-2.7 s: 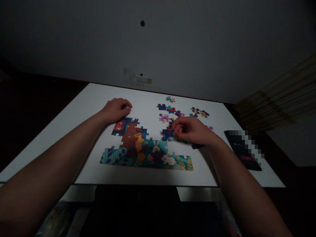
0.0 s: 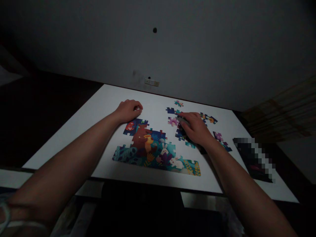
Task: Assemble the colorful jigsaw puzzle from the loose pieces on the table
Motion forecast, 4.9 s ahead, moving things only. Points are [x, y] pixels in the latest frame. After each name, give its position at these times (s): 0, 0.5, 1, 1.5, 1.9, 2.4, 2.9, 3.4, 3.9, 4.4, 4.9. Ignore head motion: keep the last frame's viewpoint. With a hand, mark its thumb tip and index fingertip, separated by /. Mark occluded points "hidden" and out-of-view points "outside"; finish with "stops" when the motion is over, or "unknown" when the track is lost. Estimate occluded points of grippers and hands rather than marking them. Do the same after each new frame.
dark puzzle piece with yellow and red patches: hidden [180, 126] [181, 125] [182, 122] [163, 124] [150, 123] [151, 126] stops
pink puzzle piece: [173, 122] [173, 122] [173, 122] [173, 122] [173, 122] [173, 122] [173, 122] [173, 122] [173, 122] [171, 122] [172, 135]
left hand: [140, 111]/[141, 110] [144, 113]/[140, 111] [145, 116]/[142, 112] [144, 116]/[142, 113] [143, 117]/[141, 112] [142, 116]/[141, 112] [142, 115]/[141, 112] [143, 115]/[141, 112] stops
right hand: [182, 122]/[176, 115] [199, 118]/[194, 112] [180, 127]/[180, 122] [180, 127]/[181, 123] [159, 127]/[161, 124] [147, 124]/[145, 121] [149, 126]/[145, 125] [183, 108]/[177, 108] [182, 117]/[178, 116] [171, 123]/[172, 119] [170, 137]/[170, 132]

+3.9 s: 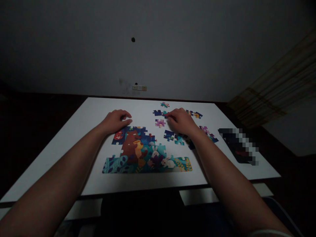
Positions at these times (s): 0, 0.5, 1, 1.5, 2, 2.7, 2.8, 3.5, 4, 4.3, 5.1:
pink puzzle piece: [160, 123] [160, 124] [160, 137] [160, 138] [159, 137] [170, 146] [171, 148] [170, 148] [169, 141] [163, 134] [166, 133]
right hand: [169, 118]/[166, 118] [160, 125]/[160, 122] [160, 140]/[159, 135] [161, 139]/[159, 135] [161, 139]/[159, 135] [172, 148]/[173, 143] [172, 149]/[173, 144] [173, 149]/[169, 143] [171, 143]/[167, 138] [165, 134]/[163, 131] [168, 132]/[165, 132]

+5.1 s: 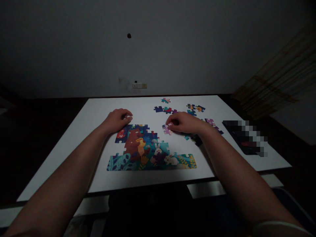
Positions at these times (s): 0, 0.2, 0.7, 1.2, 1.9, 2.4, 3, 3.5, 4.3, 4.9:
dark blue edge puzzle piece: hidden hidden hidden hidden [180, 122] [180, 122] [164, 123] [164, 124] [152, 123] [154, 124]
right hand: [170, 127]/[167, 127] [169, 127]/[167, 127] [168, 128]/[167, 127] [167, 128]/[167, 128] [182, 127]/[178, 120] [180, 129]/[178, 122] [166, 122]/[163, 120] [165, 122]/[162, 121] [154, 120]/[150, 122] [156, 121]/[152, 122]

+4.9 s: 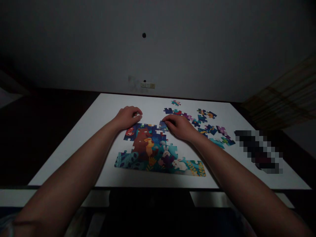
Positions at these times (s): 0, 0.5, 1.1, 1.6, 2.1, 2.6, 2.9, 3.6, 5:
dark blue edge puzzle piece: [163, 125] [164, 124] [165, 125] [164, 125] [164, 125] [165, 121] [152, 119] [142, 120] [143, 120]
blue puzzle piece with orange figure: [202, 112] [202, 112] [202, 112] [202, 112] [202, 112] [202, 112] [202, 112] [202, 112] [209, 114]
right hand: [166, 122]/[161, 123] [166, 121]/[162, 122] [169, 129]/[163, 123] [170, 131]/[161, 122] [165, 130]/[162, 123] [165, 122]/[166, 120] [152, 120]/[155, 118] [145, 120]/[143, 117] [213, 113]/[211, 110]

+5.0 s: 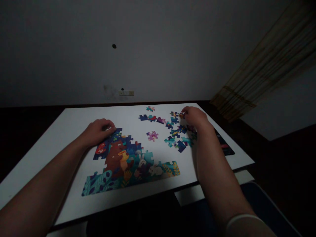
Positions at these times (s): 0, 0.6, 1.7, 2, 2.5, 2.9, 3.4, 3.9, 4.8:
blue puzzle piece with orange figure: [181, 116] [181, 115] [173, 112] [151, 120] [134, 137] stops
right hand: [183, 115]/[182, 113] [183, 118]/[182, 113] [171, 113]/[171, 107] [148, 125]/[147, 122] [137, 136]/[129, 132] [135, 135]/[129, 136] [135, 137]/[131, 138] [134, 140]/[134, 138] [134, 139]/[135, 137]

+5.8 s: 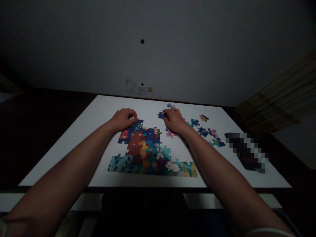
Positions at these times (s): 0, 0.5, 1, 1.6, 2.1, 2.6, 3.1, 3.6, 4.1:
dark blue corner puzzle piece: [162, 115] [162, 120] [160, 117] [157, 118] [159, 116] [163, 114] [154, 120] [128, 120] [130, 121]
left hand: [137, 119]/[136, 120] [137, 119]/[135, 120] [137, 119]/[136, 120] [137, 119]/[136, 120] [137, 119]/[135, 120] [138, 119]/[135, 120] [144, 116]/[143, 111] [129, 118]/[129, 118] [132, 119]/[132, 117]
right hand: [164, 118]/[162, 112] [163, 121]/[161, 118] [162, 118]/[159, 110] [159, 121]/[157, 114] [159, 122]/[163, 113] [160, 117]/[159, 108] [154, 118]/[157, 118] [158, 119]/[158, 119] [160, 118]/[159, 117]

